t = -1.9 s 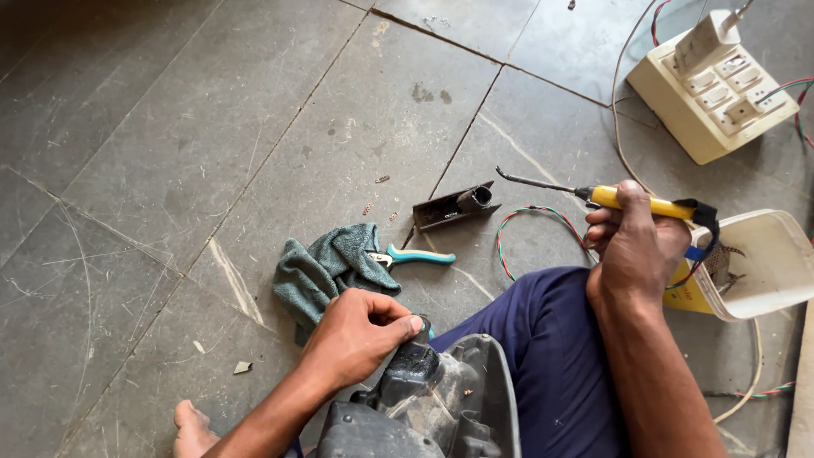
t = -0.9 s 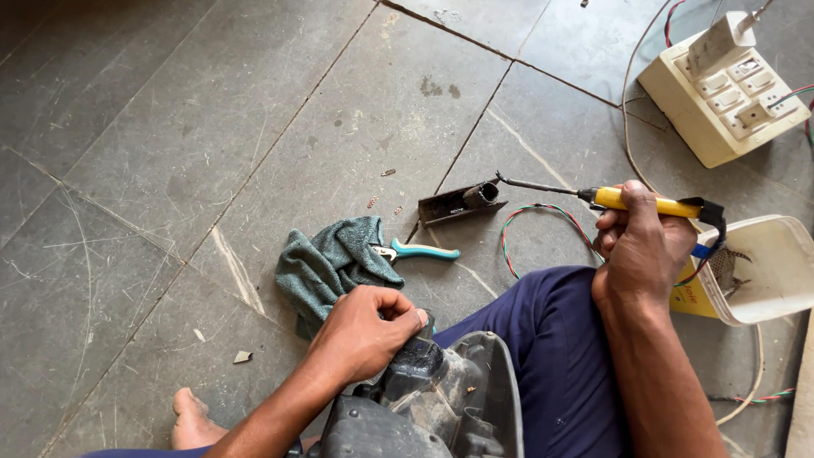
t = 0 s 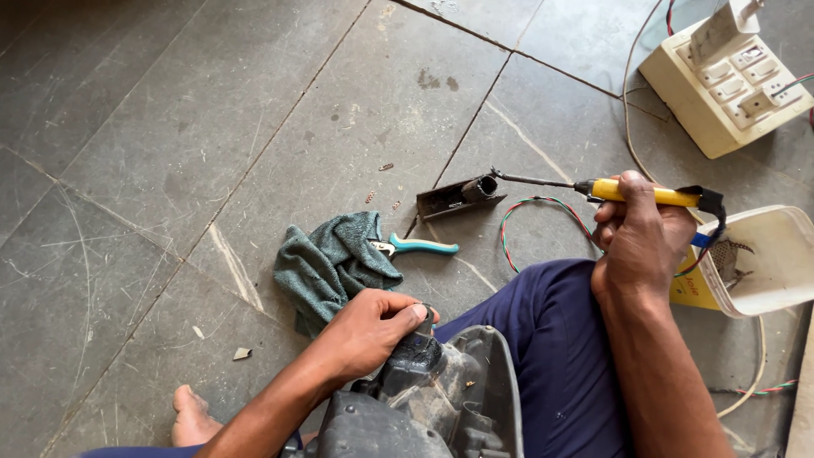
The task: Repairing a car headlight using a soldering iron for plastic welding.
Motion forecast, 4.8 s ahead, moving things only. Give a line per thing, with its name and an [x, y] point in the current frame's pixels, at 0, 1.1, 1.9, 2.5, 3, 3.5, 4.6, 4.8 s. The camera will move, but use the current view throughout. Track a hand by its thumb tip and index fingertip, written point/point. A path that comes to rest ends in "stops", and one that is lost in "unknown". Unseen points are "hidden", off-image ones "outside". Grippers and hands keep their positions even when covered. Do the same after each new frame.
yellow soldering iron: [616, 191] [521, 277] [490, 277] [483, 273] [487, 268] [483, 267] [524, 294] [527, 298]
grey-green cloth rag: [331, 263] [331, 263] [331, 263] [331, 263] [331, 263] [331, 263] [331, 263] [334, 294]
black plastic car headlight housing: [429, 402] [417, 416] [402, 426] [398, 427] [399, 423] [409, 406] [391, 419] [391, 419]
left hand: [424, 312]/[435, 324] [319, 363]/[342, 356] [318, 421]/[344, 382] [323, 423]/[348, 383] [328, 424]/[349, 384] [339, 421]/[355, 382] [305, 328]/[299, 307] [288, 282]/[260, 259]
right hand: [632, 173]/[619, 184] [503, 283]/[500, 285] [479, 292]/[474, 281] [474, 290]/[468, 277] [475, 280]/[472, 272] [469, 274]/[468, 275] [517, 299]/[511, 291] [523, 302]/[514, 293]

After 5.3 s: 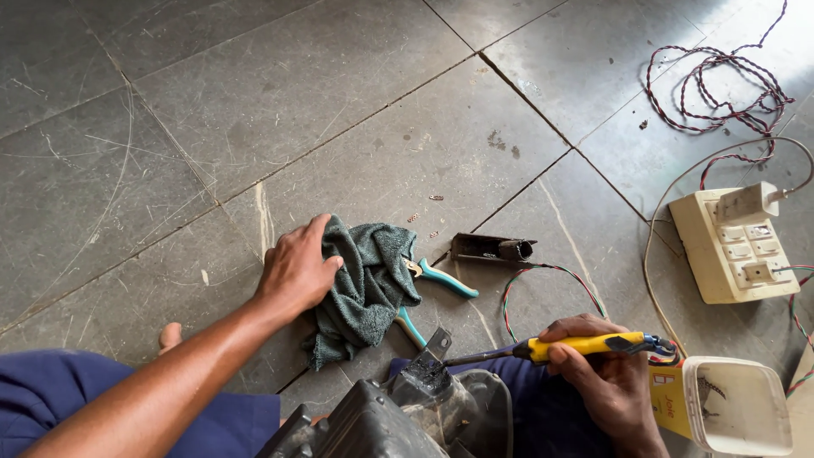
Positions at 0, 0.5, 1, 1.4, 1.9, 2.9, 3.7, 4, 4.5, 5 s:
yellow soldering iron: [563, 347] [559, 340] [560, 340] [564, 350] [558, 347] [569, 344] [593, 370] [661, 343] [659, 319] [656, 318]
grey-green cloth rag: [361, 285] [361, 287] [368, 291] [384, 261] [375, 269] [379, 266] [383, 277] stops
left hand: [338, 260]/[321, 215] [345, 239]/[333, 228] [357, 280]/[342, 266] [395, 321]/[433, 316] [416, 350]/[440, 327] [437, 360]/[432, 325] [455, 372]/[433, 312] [443, 383]/[439, 317] [442, 381]/[432, 322] [440, 374]/[424, 314]
right hand: [553, 349]/[546, 339] [550, 340]/[542, 332] [557, 339]/[545, 334] [555, 354]/[545, 343] [547, 346]/[537, 340] [560, 340]/[549, 337] [584, 372]/[574, 360] [650, 337]/[641, 325] [662, 307]/[652, 300] [662, 308]/[653, 301]

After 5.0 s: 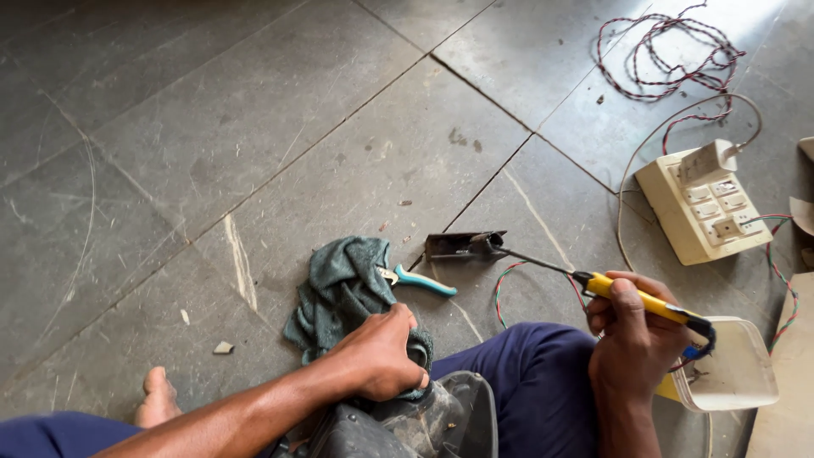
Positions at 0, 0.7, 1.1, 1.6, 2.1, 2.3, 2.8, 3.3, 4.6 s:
yellow soldering iron: [618, 291] [610, 288] [596, 285] [557, 317] [545, 308] [535, 299] [525, 292] [534, 287] [532, 309]
grey-green cloth rag: [343, 293] [372, 279] [369, 292] [374, 278] [374, 279] [371, 277] [367, 277] stops
black plastic car headlight housing: [402, 424] [409, 415] [414, 410] stops
left hand: [419, 380]/[400, 321] [404, 380]/[393, 367] [353, 296]/[337, 307] [382, 319]/[385, 334] [393, 323]/[391, 333] [392, 323]/[392, 333] [395, 326]/[391, 334] stops
right hand: [622, 281]/[614, 275] [611, 278]/[603, 272] [597, 280]/[588, 273] [546, 324]/[536, 316] [533, 316]/[523, 314] [522, 308]/[512, 306] [510, 306]/[502, 300] [522, 297]/[512, 298] [521, 319]/[512, 313]

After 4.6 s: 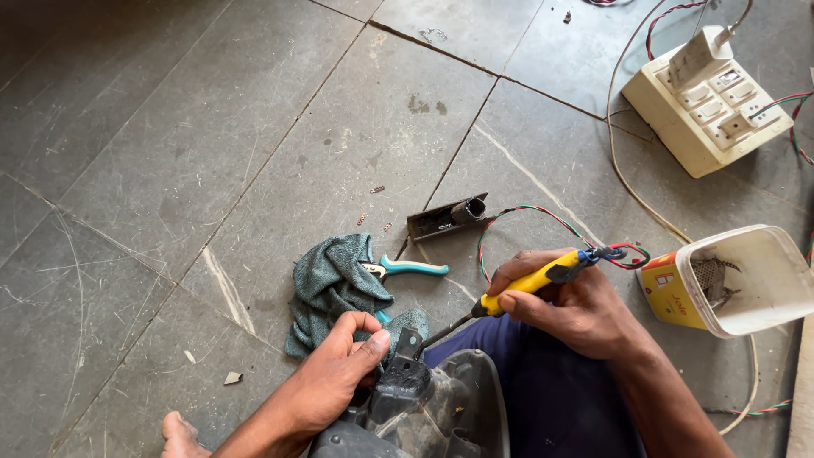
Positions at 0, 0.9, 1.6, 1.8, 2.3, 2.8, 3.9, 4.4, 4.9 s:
yellow soldering iron: [515, 290] [534, 306] [525, 307] [523, 306] [523, 296] [529, 307] [522, 306] [521, 305] [540, 307]
left hand: [386, 335]/[385, 339] [386, 334]/[384, 339] [386, 334]/[385, 339] [386, 334]/[385, 339] [388, 334]/[386, 338] [372, 337]/[378, 328] [381, 343]/[396, 325] [402, 335]/[409, 313] [417, 347]/[420, 318]
right hand: [503, 305]/[496, 298] [526, 323]/[512, 310] [514, 315]/[501, 307] [509, 314]/[498, 307] [515, 295]/[503, 296] [521, 321]/[508, 313] [512, 320]/[497, 312] [511, 314]/[497, 310] [530, 316]/[518, 312]

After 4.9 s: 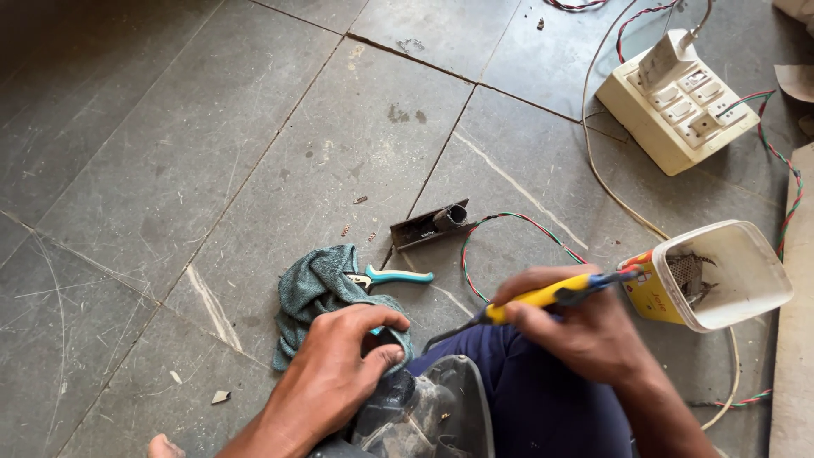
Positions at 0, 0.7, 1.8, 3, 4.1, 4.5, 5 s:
yellow soldering iron: [520, 303] [668, 242] [706, 244] [621, 322] [487, 333] [486, 339] [477, 342]
grey-green cloth rag: [323, 293] [319, 305] [326, 302] [345, 319] [312, 322] [306, 320] [298, 326]
black plastic car headlight housing: [407, 417] [412, 424] [414, 420] [412, 424] [387, 441] [387, 445] [383, 451]
left hand: [400, 347]/[403, 318] [402, 367]/[401, 309] [402, 365]/[406, 314] [340, 303]/[327, 295] [331, 363]/[334, 345] stops
right hand: [511, 312]/[499, 308] [667, 235]/[653, 225] [705, 238]/[690, 229] [622, 324]/[606, 304] [468, 346]/[470, 334] [467, 351]/[470, 339] [461, 355]/[462, 340]

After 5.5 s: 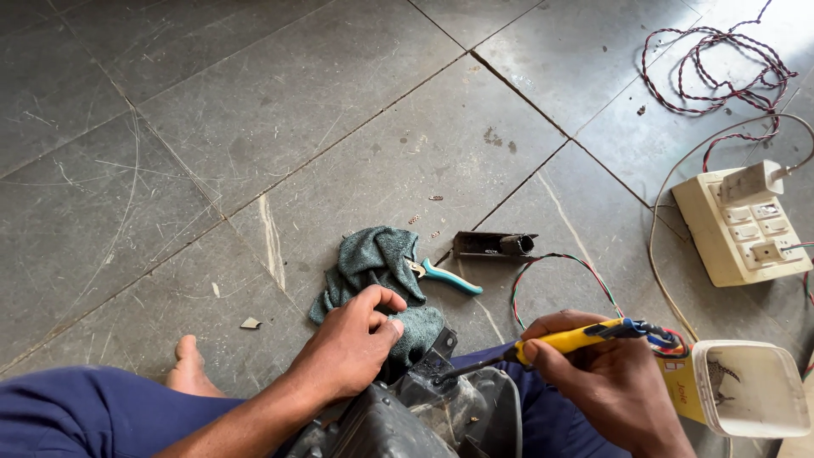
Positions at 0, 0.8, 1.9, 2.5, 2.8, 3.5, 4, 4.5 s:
yellow soldering iron: [549, 343] [544, 331] [555, 344] [675, 279] [568, 252] [556, 242] stops
grey-green cloth rag: [374, 277] [372, 279] [370, 285] [368, 291] [356, 291] [358, 265] [344, 236] [344, 236]
black plastic car headlight housing: [425, 417] [422, 419] [447, 415] [463, 403] [460, 397] [422, 405] [413, 416] [419, 419]
left hand: [398, 323]/[396, 308] [398, 324]/[396, 311] [447, 393]/[439, 340] [415, 390]/[433, 301] [408, 395]/[430, 293] [347, 201]/[343, 203] [390, 384]/[368, 406] [393, 382]/[373, 410]
right hand: [529, 345]/[531, 341] [526, 332]/[526, 329] [524, 343]/[527, 348] [643, 271]/[646, 263] [554, 250]/[554, 250] [507, 314]/[512, 304] [449, 336]/[450, 333] [451, 335]/[453, 331]

